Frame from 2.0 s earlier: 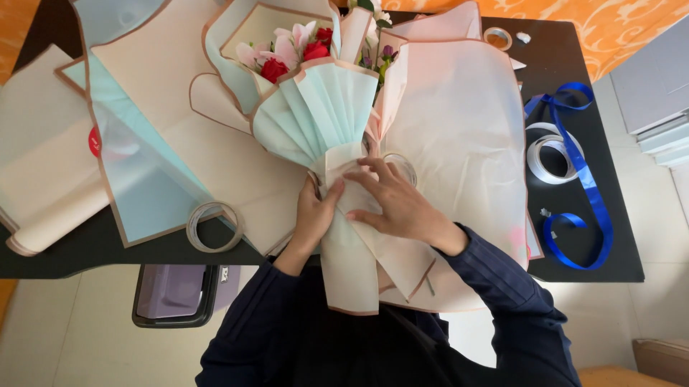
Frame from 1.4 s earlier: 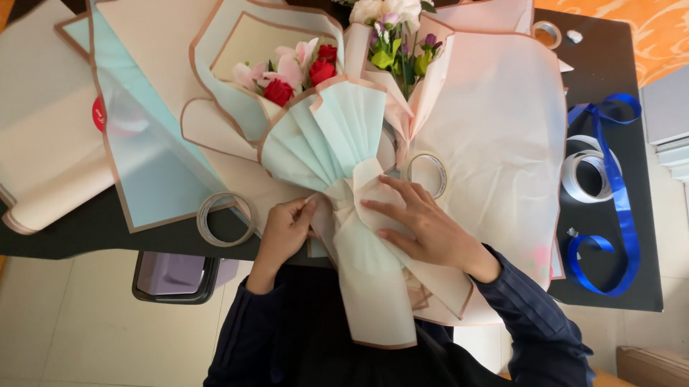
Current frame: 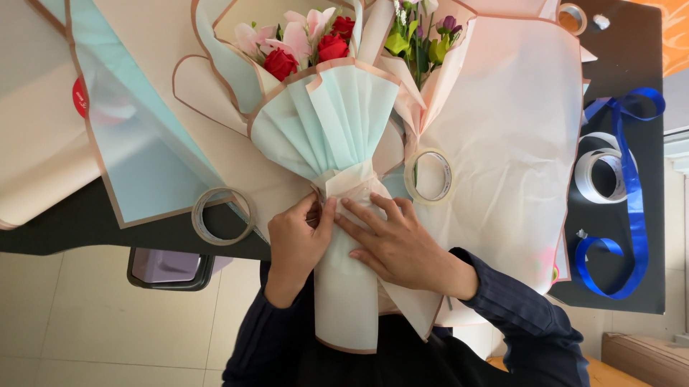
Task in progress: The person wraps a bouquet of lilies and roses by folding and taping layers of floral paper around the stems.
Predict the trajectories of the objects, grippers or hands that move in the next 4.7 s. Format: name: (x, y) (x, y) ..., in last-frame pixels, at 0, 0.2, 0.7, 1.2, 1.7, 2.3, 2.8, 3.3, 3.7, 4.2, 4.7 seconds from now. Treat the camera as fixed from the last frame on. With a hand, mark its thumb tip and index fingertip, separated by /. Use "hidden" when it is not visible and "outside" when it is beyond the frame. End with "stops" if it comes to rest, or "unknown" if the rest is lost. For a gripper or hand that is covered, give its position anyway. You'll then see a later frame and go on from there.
roll of clear tape: (428, 176) (428, 176) (428, 176) (428, 176) (426, 180) (412, 198) (436, 212) (451, 193) (438, 184) (415, 188) (446, 194)
left hand: (331, 199)/(325, 198) (328, 198)/(325, 193) (327, 195)/(319, 192) (324, 193)/(322, 198) (321, 196)/(318, 199) (319, 196)/(316, 200) stops
right hand: (351, 251)/(335, 219) (349, 256)/(336, 217) (345, 268)/(338, 215) (346, 270)/(336, 218) (395, 182)/(391, 163) (404, 160)/(402, 178) (400, 182)/(412, 197) (402, 176)/(406, 178) (399, 163)/(406, 173) (381, 173)/(384, 171) (409, 168)/(413, 180)

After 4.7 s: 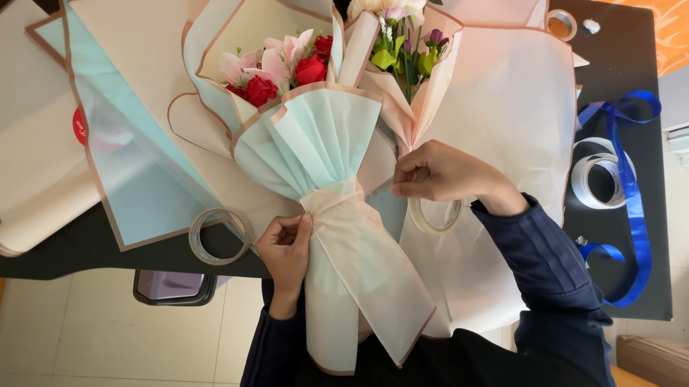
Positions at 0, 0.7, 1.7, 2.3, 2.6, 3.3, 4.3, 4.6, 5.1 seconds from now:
lily and rose bouquet in blue and cream paper: (313, 158) (317, 154) (299, 147) (320, 155) stops
roll of clear tape: (436, 209) (436, 222) (596, 198) (552, 227) (548, 269) outside (549, 382) (537, 364) (540, 323)
left hand: (307, 214)/(305, 219) (307, 212)/(308, 220) (261, 203)/(260, 208) (272, 208)/(250, 200) (431, 259)/(439, 220) (556, 334)/(541, 323) (564, 318)/(578, 291) (564, 321)/(568, 277) (569, 313)/(565, 286)
right hand: (395, 188)/(399, 199) (410, 200)/(419, 212) (568, 164)/(575, 175) (519, 203)/(515, 210) (512, 254)/(511, 259) (592, 383)/outside (555, 352)/(537, 356) (547, 346)/(531, 347) (548, 347)/(547, 323)

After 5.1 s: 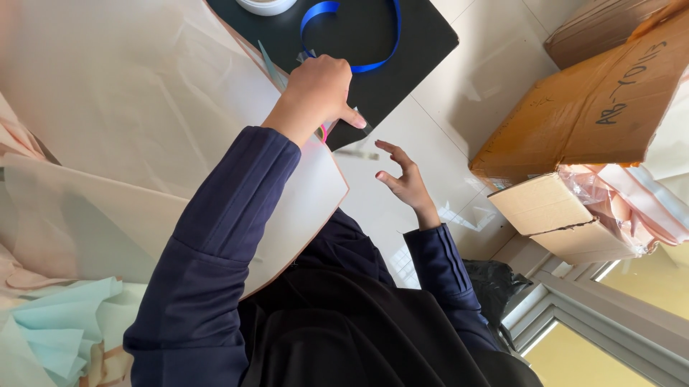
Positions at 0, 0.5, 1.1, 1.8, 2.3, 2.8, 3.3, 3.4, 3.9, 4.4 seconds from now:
lily and rose bouquet in blue and cream paper: (27, 335) (27, 335) (27, 335) (27, 335) (27, 335) (27, 335) outside outside outside outside
left hand: (362, 128)/(337, 107) (341, 180)/(332, 128) (191, 311)/(156, 253) outside outside/(4, 351) outside outside outside outside (4, 373)/outside
right hand: (377, 172)/(376, 144) (383, 154)/(376, 153) (96, 315)/(85, 315) outside outside outside (21, 231)/outside (41, 215)/(26, 159) (4, 221)/(5, 211) outside

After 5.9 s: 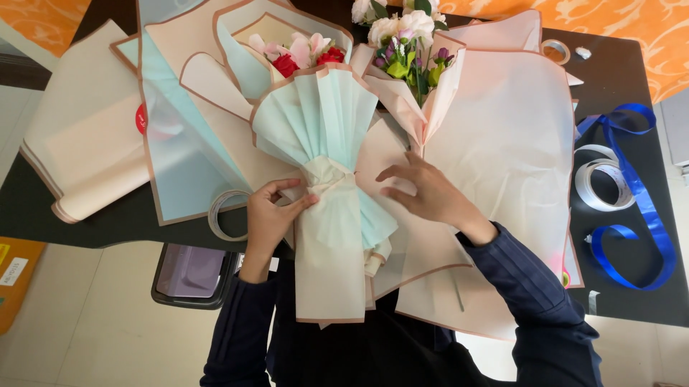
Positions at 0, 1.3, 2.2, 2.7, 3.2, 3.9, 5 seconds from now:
lily and rose bouquet in blue and cream paper: (320, 132) (330, 133) (329, 130) (312, 112) (309, 120) stops
left hand: (318, 196)/(297, 180) (296, 196)/(297, 176) (298, 196)/(275, 173) (302, 191)/(264, 163) (310, 192)/(301, 176) (355, 207)/(304, 170) (364, 205)/(305, 168)
right hand: (384, 192)/(378, 181) (351, 210)/(344, 195) (349, 206)/(359, 184) (332, 188)/(349, 169) (322, 191)/(344, 172) (391, 165)/(413, 138) (354, 190)/(359, 188)

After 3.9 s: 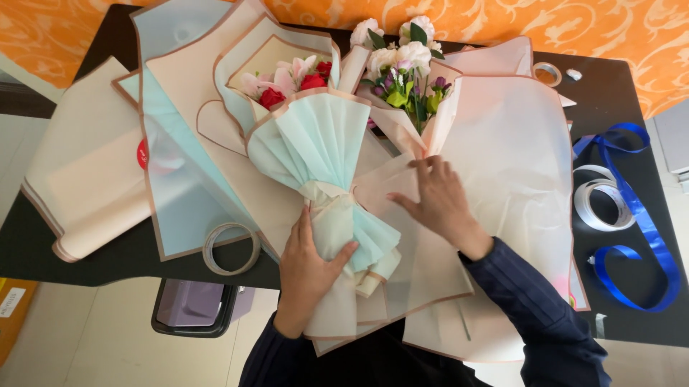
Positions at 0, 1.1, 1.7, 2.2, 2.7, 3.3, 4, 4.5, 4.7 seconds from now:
lily and rose bouquet in blue and cream paper: (315, 156) (315, 154) (320, 159) (322, 159) (326, 158) (332, 160) stops
left hand: (358, 240)/(305, 203) (367, 237)/(307, 201) (331, 226)/(313, 205) (330, 225)/(314, 205) (338, 227)/(320, 206) (333, 208)/(326, 209) (328, 206)/(323, 209) stops
right hand: (392, 194)/(413, 165) (356, 221)/(361, 220) (345, 225)/(335, 215) (346, 219)/(338, 210) (351, 216)/(336, 202) (340, 242)/(341, 234) (396, 283)/(398, 266) (410, 329)/(407, 323) (402, 331)/(394, 324)

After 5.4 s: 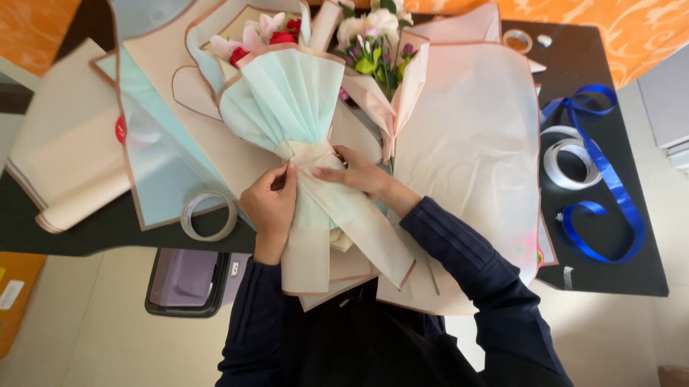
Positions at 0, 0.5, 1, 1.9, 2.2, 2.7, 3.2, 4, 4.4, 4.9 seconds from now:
lily and rose bouquet in blue and cream paper: (289, 116) (307, 47) (301, 46) (305, 38) (302, 38) (302, 36) (301, 48) (278, 68) (294, 50) (293, 36)
left hand: (289, 165)/(288, 166) (286, 120)/(272, 114) (296, 116)/(269, 95) (289, 118)/(275, 104) (280, 118)/(269, 106) (288, 125)/(273, 108) (301, 132)/(270, 111) (322, 127)/(263, 107) (311, 130)/(277, 119) (289, 121)/(269, 110)
right hand: (312, 171)/(322, 152) (320, 133)/(353, 37) (324, 130)/(354, 31) (316, 118)/(356, 36) (309, 127)/(362, 37) (318, 114)/(355, 45) (322, 81)/(340, 55) (303, 151)/(320, 73) (312, 129)/(334, 68) (309, 118)/(327, 60)

